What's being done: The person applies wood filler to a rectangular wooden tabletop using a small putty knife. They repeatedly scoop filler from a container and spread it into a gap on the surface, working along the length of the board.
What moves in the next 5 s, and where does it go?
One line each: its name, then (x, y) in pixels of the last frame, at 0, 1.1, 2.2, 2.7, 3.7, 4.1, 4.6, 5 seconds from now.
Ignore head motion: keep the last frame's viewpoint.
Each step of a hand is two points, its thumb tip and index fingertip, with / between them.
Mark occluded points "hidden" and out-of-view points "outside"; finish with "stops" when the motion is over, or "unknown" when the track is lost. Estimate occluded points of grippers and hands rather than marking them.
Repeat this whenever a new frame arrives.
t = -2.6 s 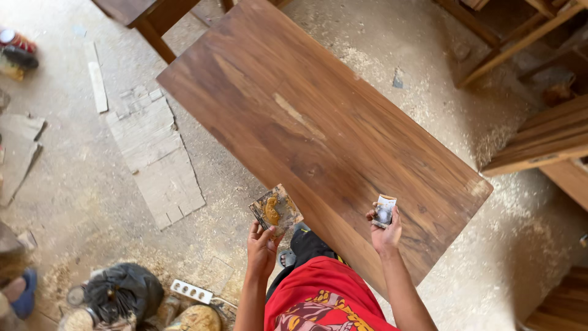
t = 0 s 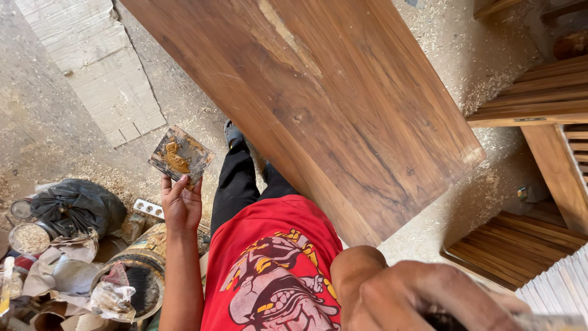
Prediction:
square palette with wood filler: (181, 157) (161, 162) (133, 126) (131, 114) (121, 109) (120, 109) (117, 109) (112, 114)
small flat putty scraper: hidden (247, 67) (217, 64) (216, 59) (207, 53) (209, 50) (207, 47) (202, 44)
left hand: (184, 177)/(173, 165) (167, 180)/(155, 171) (137, 142)/(127, 137) (134, 130)/(124, 125) (125, 126)/(116, 121) (124, 126)/(115, 121) (122, 127)/(113, 122) (118, 131)/(108, 126)
right hand: (517, 317)/(515, 325) (249, 71)/(244, 65) (227, 71)/(214, 65) (227, 64)/(217, 61) (219, 59)/(206, 55) (222, 54)/(207, 53) (217, 57)/(202, 52) (216, 51)/(203, 48)

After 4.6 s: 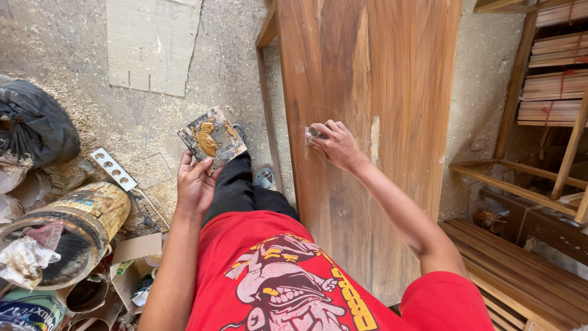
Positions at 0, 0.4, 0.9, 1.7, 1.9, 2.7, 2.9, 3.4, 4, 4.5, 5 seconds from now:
square palette with wood filler: (211, 139) (205, 141) (208, 140) (216, 136) (215, 137) (206, 154) (217, 170) (195, 179) (152, 103) outside outside
small flat putty scraper: (313, 135) (312, 131) (313, 133) (310, 135) (328, 139) (372, 192) (362, 205) (306, 154) (319, 132) (314, 59) (303, 9)
left hand: (208, 159)/(199, 145) (203, 161)/(192, 148) (206, 160)/(197, 147) (211, 156)/(203, 141) (211, 156)/(203, 142) (203, 173)/(195, 156) (213, 188)/(206, 174) (189, 197)/(183, 181) (148, 127)/(139, 107) outside outside
right hand: (315, 147)/(308, 136) (318, 143)/(311, 134) (317, 146)/(312, 136) (315, 147)/(308, 139) (328, 150)/(323, 143) (372, 192)/(377, 182) (362, 210)/(369, 200) (298, 152)/(303, 142) (306, 126)/(312, 117) (310, 48)/(314, 42) (299, 1)/outside

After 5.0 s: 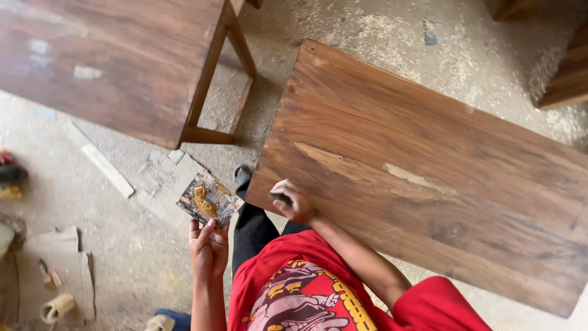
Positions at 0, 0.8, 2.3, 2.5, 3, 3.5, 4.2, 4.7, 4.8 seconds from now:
square palette with wood filler: (210, 200) (198, 129) (230, 102) (230, 97) (231, 94) (228, 90) (229, 85) stops
small flat putty scraper: (281, 197) (261, 190) (286, 154) (306, 160) (287, 156) (305, 156) (309, 162) (303, 160) (302, 155)
left hand: (211, 222)/(201, 210) (186, 148)/(184, 132) (214, 114)/(216, 99) (215, 111)/(217, 96) (216, 107)/(218, 92) (213, 103)/(216, 88) (212, 98)/(216, 85) stops
right hand: (275, 200)/(276, 190) (259, 186)/(254, 183) (280, 152)/(307, 144) (299, 160)/(326, 151) (283, 155)/(307, 149) (296, 156)/(306, 154) (301, 161)/(307, 163) (296, 159)/(303, 161) (296, 156)/(303, 158)

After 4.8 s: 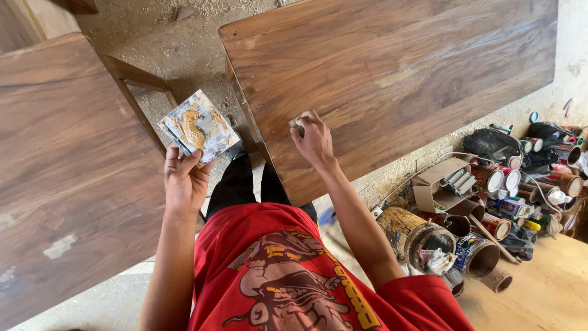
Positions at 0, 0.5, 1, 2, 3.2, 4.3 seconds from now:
small flat putty scraper: (297, 125) (312, 123) (316, 125) (314, 117) (311, 116) (317, 123)
left hand: (197, 151)/(186, 135) (198, 148)/(187, 133) (200, 144)/(188, 129) (202, 144)/(192, 130) (198, 144)/(188, 129) (202, 140)/(192, 126)
right hand: (293, 131)/(300, 127) (306, 128)/(310, 122) (308, 129)/(313, 123) (307, 122)/(311, 117) stops

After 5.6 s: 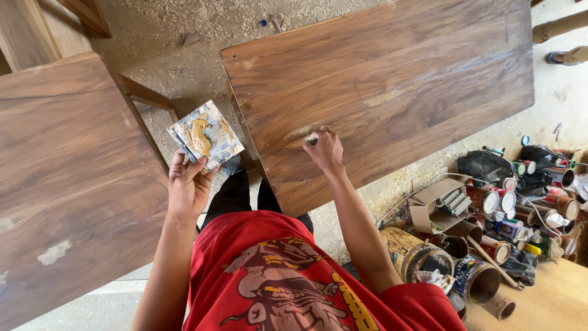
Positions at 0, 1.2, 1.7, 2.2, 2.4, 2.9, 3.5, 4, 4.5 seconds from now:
square palette with wood filler: (205, 136) (207, 131) (208, 127) (206, 130) (203, 136) (200, 141) (175, 143) (196, 139) (207, 127)
small flat putty scraper: (311, 138) (311, 133) (308, 139) (298, 147) (303, 182) (375, 187) (258, 209) (274, 183) (316, 179)
left hand: (201, 157)/(193, 144) (203, 153)/(194, 141) (204, 149)/(196, 136) (201, 153)/(193, 138) (200, 157)/(191, 142) (204, 163)/(193, 146) (188, 169)/(170, 150) (201, 162)/(186, 146) (206, 153)/(194, 136)
right hand: (306, 140)/(309, 138) (306, 136)/(308, 130) (301, 142)/(306, 139) (291, 147)/(298, 141) (296, 183)/(297, 176) (353, 183)/(362, 172) (258, 215)/(251, 173) (268, 187)/(266, 151) (320, 175)/(306, 173)

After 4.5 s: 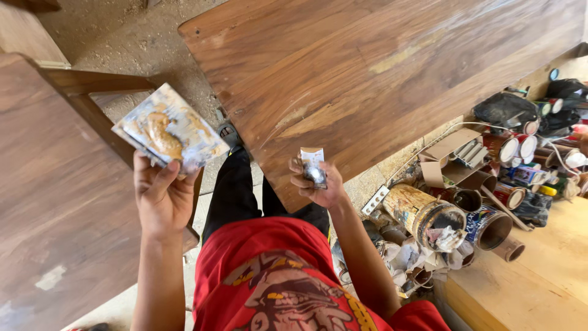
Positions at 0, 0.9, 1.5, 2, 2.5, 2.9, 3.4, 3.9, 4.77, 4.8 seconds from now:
square palette with wood filler: (170, 131) (197, 145) (234, 169) (248, 164) (246, 152) (261, 153) (259, 149) (256, 147) (162, 154) (160, 156)
small flat putty scraper: (313, 167) (290, 128) (284, 164) (306, 166) (300, 172) (292, 145) (283, 167) (274, 170) (310, 164) (309, 162)
left hand: (174, 164)/(155, 145) (195, 167)/(184, 153) (222, 192)/(223, 151) (234, 186)/(235, 151) (240, 177)/(231, 135) (253, 176)/(248, 141) (253, 174)/(246, 140) (252, 175)/(245, 140) (169, 180)/(148, 149) (167, 181)/(146, 150)
right hand: (318, 163)/(301, 161) (281, 133)/(289, 116) (276, 179)/(276, 154) (298, 180)/(303, 161) (285, 185)/(294, 158) (282, 169)/(282, 144) (272, 185)/(270, 161) (262, 184)/(262, 161) (321, 152)/(304, 153) (317, 152)/(302, 151)

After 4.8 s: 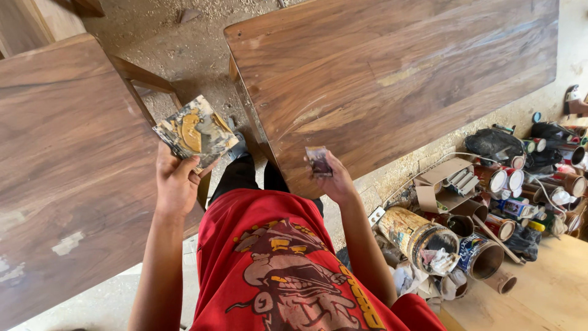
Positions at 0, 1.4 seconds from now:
small flat putty scraper: (319, 161) (306, 127)
right hand: (327, 152)/(313, 150) (297, 132)/(306, 124)

